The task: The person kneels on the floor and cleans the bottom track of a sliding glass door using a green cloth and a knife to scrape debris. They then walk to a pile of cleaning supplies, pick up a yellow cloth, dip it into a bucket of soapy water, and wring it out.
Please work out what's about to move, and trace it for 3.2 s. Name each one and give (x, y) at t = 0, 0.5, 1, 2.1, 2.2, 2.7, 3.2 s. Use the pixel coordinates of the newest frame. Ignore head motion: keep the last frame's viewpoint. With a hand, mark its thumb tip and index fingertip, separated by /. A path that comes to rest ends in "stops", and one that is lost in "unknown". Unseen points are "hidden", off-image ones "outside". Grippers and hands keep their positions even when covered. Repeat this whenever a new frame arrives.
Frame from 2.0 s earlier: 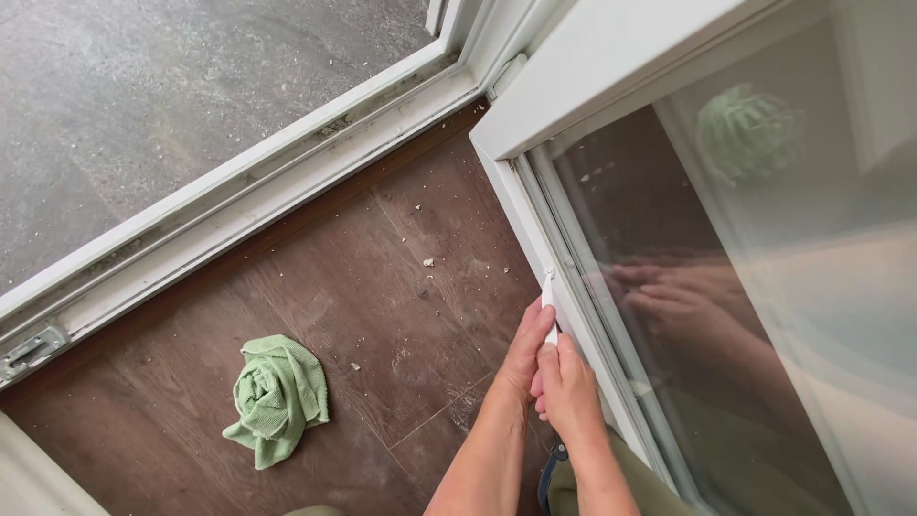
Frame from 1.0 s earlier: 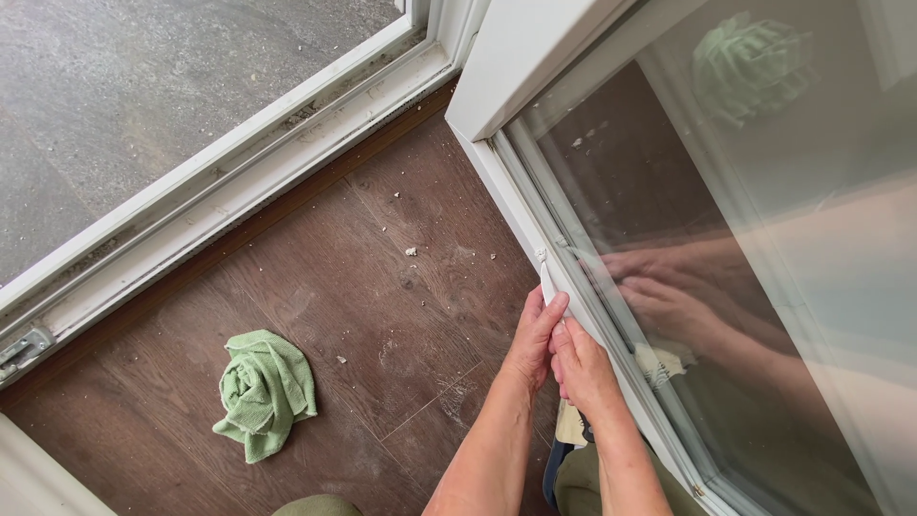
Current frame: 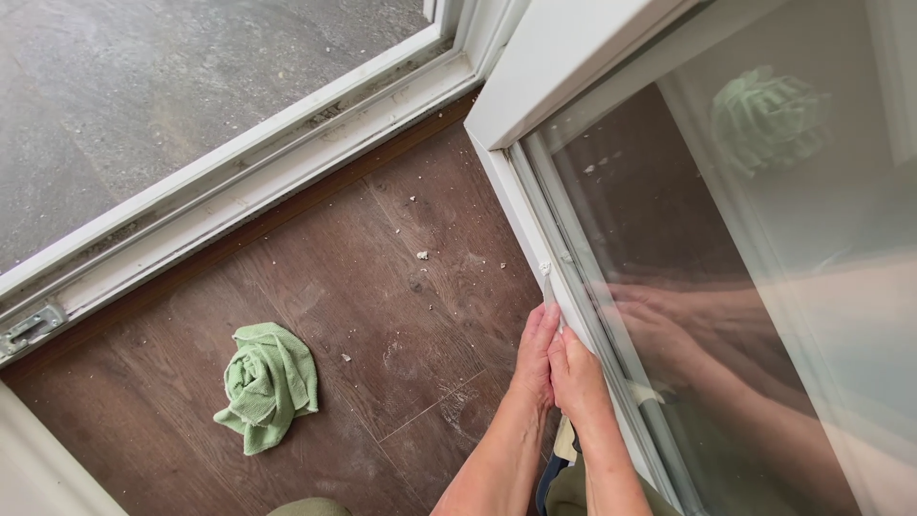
black-handled knife: (556, 330) (552, 323) (552, 318) (558, 307) (533, 311) (566, 325) (502, 253)
left hand: (555, 304)/(562, 299) (550, 301)/(555, 299) (534, 308)/(553, 295) (558, 291)/(549, 286) (544, 293)/(546, 290) (526, 285)/(527, 290) (511, 251)/(500, 267)
right hand: (602, 345)/(583, 321) (540, 339)/(540, 344) (548, 334)/(550, 346) (552, 319)/(549, 307) (540, 316)/(538, 303) (552, 329)/(558, 311) (537, 338)/(524, 335)

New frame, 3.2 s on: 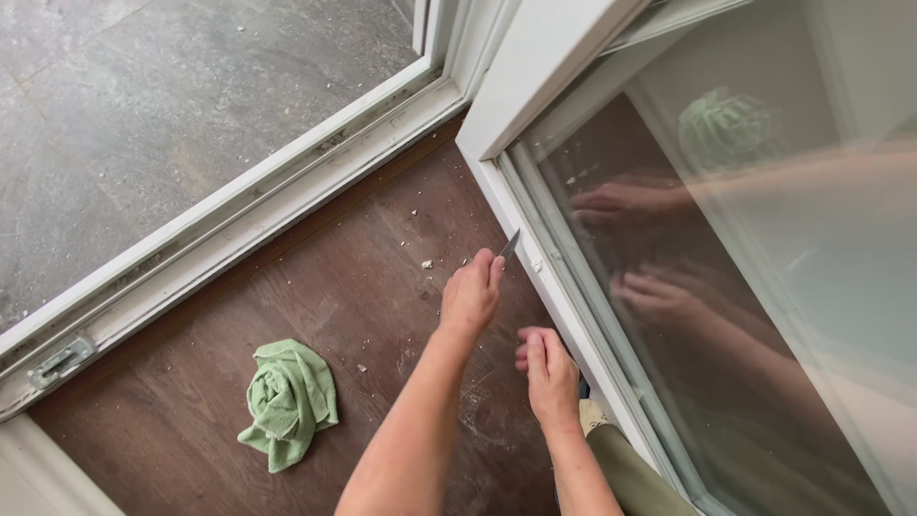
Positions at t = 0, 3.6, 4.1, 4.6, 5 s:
black-handled knife: (494, 265) (531, 315) (534, 321) (552, 307) (552, 312)
left hand: (502, 263)/(494, 279) (519, 292)/(528, 296) (530, 293)/(541, 300) (561, 273)/(539, 284) (552, 266)/(535, 287)
right hand: (535, 343)/(522, 342) outside (529, 358)/(533, 348) (550, 327)/(547, 341) (550, 325)/(554, 345)

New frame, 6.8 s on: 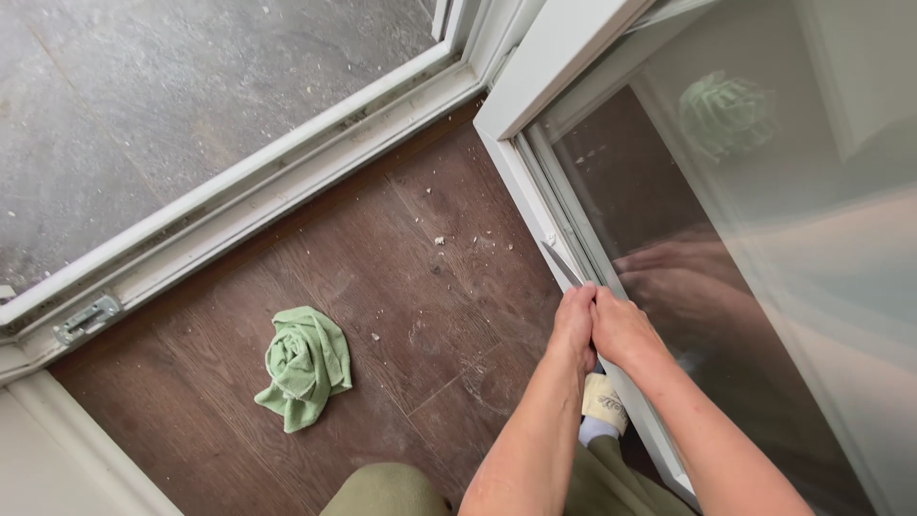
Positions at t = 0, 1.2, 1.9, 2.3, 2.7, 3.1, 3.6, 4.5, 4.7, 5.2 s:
black-handled knife: (579, 287) (608, 309) (546, 318) (537, 309) (534, 319) (529, 314) (479, 303) (562, 298) (564, 292) (551, 326)
left hand: (594, 290)/(600, 298) (530, 294)/(554, 306) (523, 304)/(554, 320) (527, 314)/(534, 343) (341, 294)/(292, 288) (323, 315)/(271, 316) stops
right hand: (595, 305)/(598, 314) (592, 312)/(607, 305) (544, 300)/(536, 302) (543, 280)/(527, 282) (537, 278)/(525, 289) (537, 283)/(523, 290) (482, 266)/(472, 279) (557, 287)/(550, 309) (557, 283)/(555, 308) (547, 289)/(538, 307)

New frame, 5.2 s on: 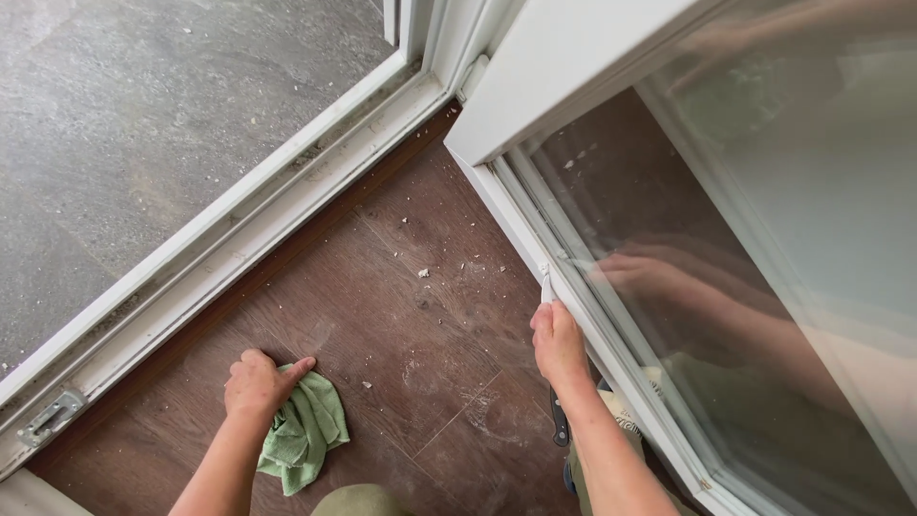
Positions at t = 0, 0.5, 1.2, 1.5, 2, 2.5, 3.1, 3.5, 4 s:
black-handled knife: (553, 351) (540, 360) (565, 317) (560, 314) (565, 302) (538, 359) (560, 314) (555, 358) (559, 368)
right hand: (545, 311)/(538, 329) (525, 315)/(519, 327) (557, 304)/(555, 326) (553, 302)/(548, 321) (555, 293)/(555, 312) (528, 316)/(517, 330) (554, 311)/(551, 334) (544, 308)/(534, 321) (550, 312)/(539, 319)

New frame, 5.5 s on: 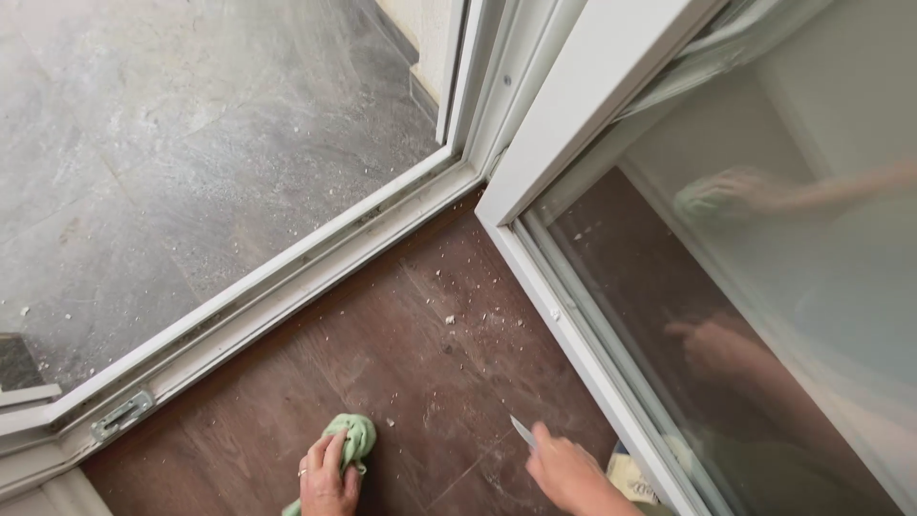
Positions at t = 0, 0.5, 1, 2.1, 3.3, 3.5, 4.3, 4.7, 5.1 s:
black-handled knife: (536, 446) (572, 443) (617, 439) (556, 352) (547, 297) (556, 317) (548, 300) (550, 291) (537, 290)
green cloth: (344, 444) (488, 240) (534, 321) (508, 294) (508, 279) (518, 285) (508, 282) stops
left hand: (358, 463)/(348, 417) (493, 277)/(507, 228) (516, 320)/(528, 283) (521, 295)/(518, 269) (514, 276)/(522, 235) (524, 288)/(536, 251) (520, 276)/(523, 231) (520, 294)/(521, 249) (521, 275)/(519, 240)
right hand: (537, 448)/(545, 444) (774, 500)/(761, 464) (617, 458)/(605, 452) (539, 336)/(538, 346) (534, 275)/(527, 285) (544, 291)/(536, 298) (536, 279)/(530, 288) (543, 291)/(539, 303) (528, 278)/(526, 294)

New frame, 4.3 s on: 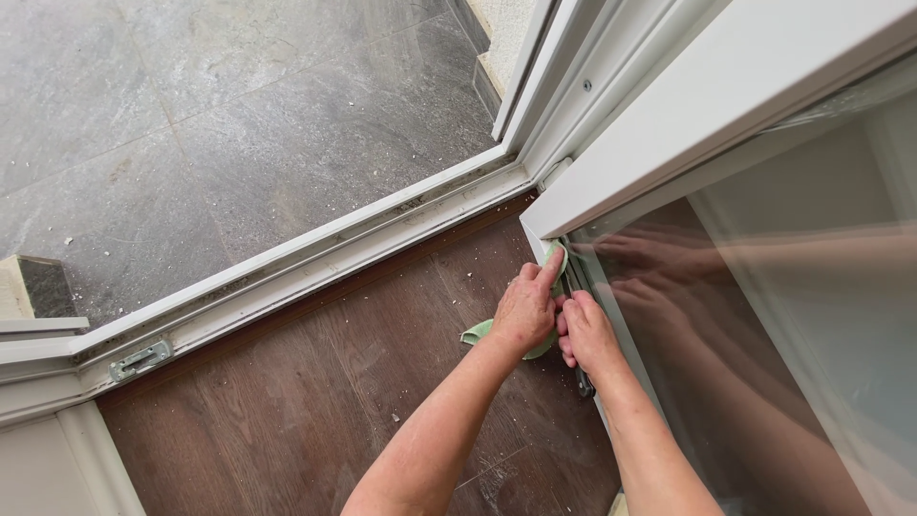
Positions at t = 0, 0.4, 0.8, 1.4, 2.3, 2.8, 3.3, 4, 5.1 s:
black-handled knife: (576, 327) (579, 319) (565, 315) (568, 314) (572, 318) (576, 318) (550, 327) (562, 356) (565, 412)
green cloth: (536, 301) (539, 301) (532, 298) (534, 298) (544, 315) (546, 309) (532, 298) (534, 309) (508, 296)
left hand: (550, 296)/(562, 250) (547, 317)/(556, 269) (551, 296)/(555, 259) (543, 302)/(555, 262) (545, 297)/(555, 264) (552, 303)/(556, 265) (531, 302)/(536, 267) (522, 298)/(537, 266) (509, 272)/(543, 238)
right hand: (567, 302)/(558, 311) (572, 317)/(565, 328) (558, 301)/(553, 317) (561, 303)/(555, 321) (566, 300)/(555, 301) (568, 308)/(563, 312) (544, 305)/(542, 310) (554, 333)/(546, 317) (559, 401)/(546, 379)

